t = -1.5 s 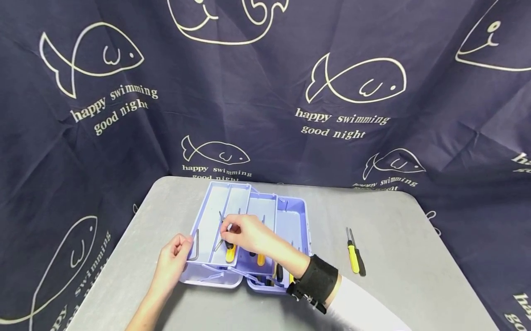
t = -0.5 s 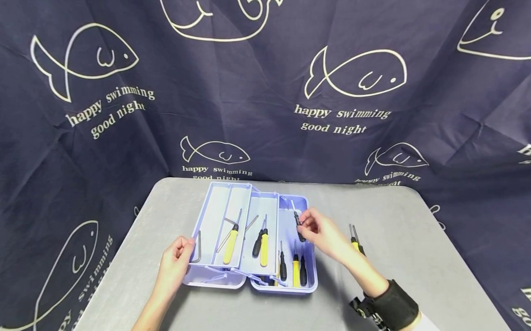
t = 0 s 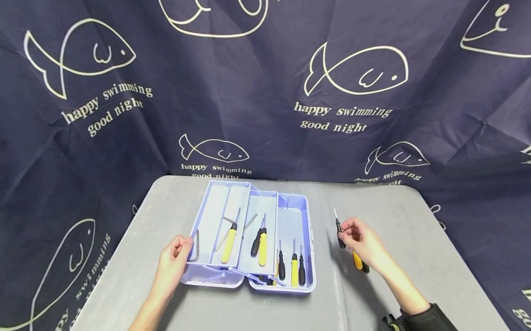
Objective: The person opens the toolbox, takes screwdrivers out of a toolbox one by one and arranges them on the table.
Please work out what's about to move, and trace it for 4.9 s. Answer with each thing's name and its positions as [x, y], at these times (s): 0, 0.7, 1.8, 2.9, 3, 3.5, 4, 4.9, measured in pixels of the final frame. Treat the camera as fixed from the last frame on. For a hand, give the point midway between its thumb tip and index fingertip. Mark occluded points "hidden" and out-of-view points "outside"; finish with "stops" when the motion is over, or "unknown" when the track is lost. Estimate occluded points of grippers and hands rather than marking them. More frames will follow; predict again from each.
black-handled screwdriver: [339, 232] [367, 242] [369, 257] stops
right hand: [339, 235] [366, 244] [370, 257] [370, 256] [371, 253] [350, 239] [300, 218] [217, 246]

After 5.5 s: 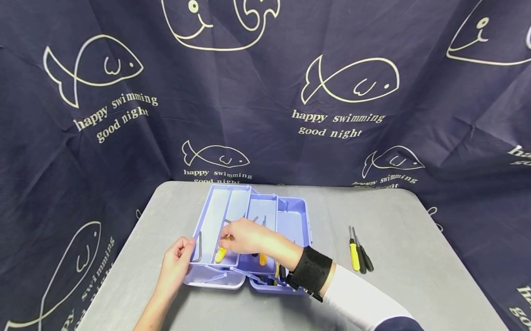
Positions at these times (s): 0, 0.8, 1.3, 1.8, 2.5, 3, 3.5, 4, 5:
yellow-handled screwdriver: [227, 243] [229, 234] [236, 234] [264, 228] [318, 224] [360, 234] [370, 247] [371, 252] [371, 254]
right hand: [216, 248] [222, 238] [226, 236] [259, 232] [315, 227] [357, 236] [369, 250] [371, 255] [375, 260]

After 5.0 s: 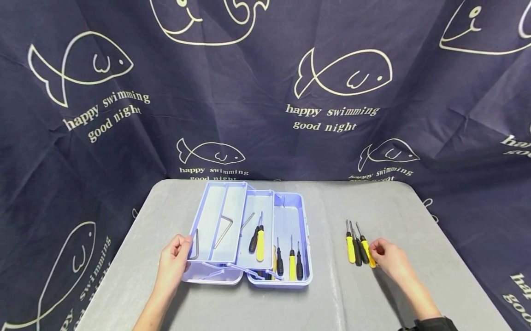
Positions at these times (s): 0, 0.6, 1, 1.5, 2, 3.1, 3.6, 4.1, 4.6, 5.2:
yellow-handled screwdriver: [261, 238] [261, 238] [261, 238] [261, 238] [257, 244] [260, 240] [260, 234] [267, 233] [293, 235] [343, 241]
right hand: [371, 254] [371, 254] [353, 244] [299, 230] [257, 239] [254, 243] [256, 236] [263, 233] [290, 236] [339, 241]

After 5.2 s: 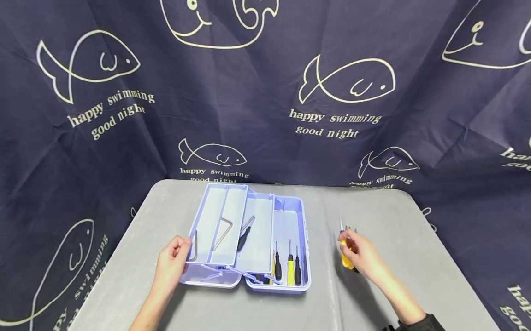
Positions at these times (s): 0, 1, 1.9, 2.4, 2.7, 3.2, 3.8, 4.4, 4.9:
yellow-handled screwdriver: [344, 246] [367, 254] stops
right hand: [339, 246] [371, 256] [369, 260] [366, 248] [352, 232] [309, 214] [252, 230] [239, 241] [240, 244]

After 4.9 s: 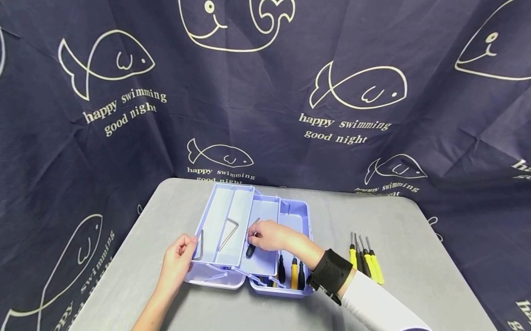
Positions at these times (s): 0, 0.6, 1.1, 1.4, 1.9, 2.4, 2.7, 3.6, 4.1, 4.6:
black-handled screwdriver: [252, 245] [257, 240] [260, 239] [269, 237] [294, 241] [333, 247] [358, 258] [382, 263] stops
right hand: [247, 245] [248, 242] [253, 240] [263, 239] [290, 242] [330, 250] [352, 257] [381, 265] stops

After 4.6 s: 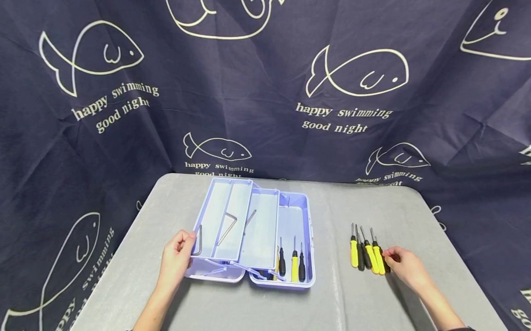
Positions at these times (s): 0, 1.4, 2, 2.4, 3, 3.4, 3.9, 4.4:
right hand: [385, 259] [383, 258] [352, 239] [313, 231] [284, 252] [282, 258] [283, 261] [285, 264]

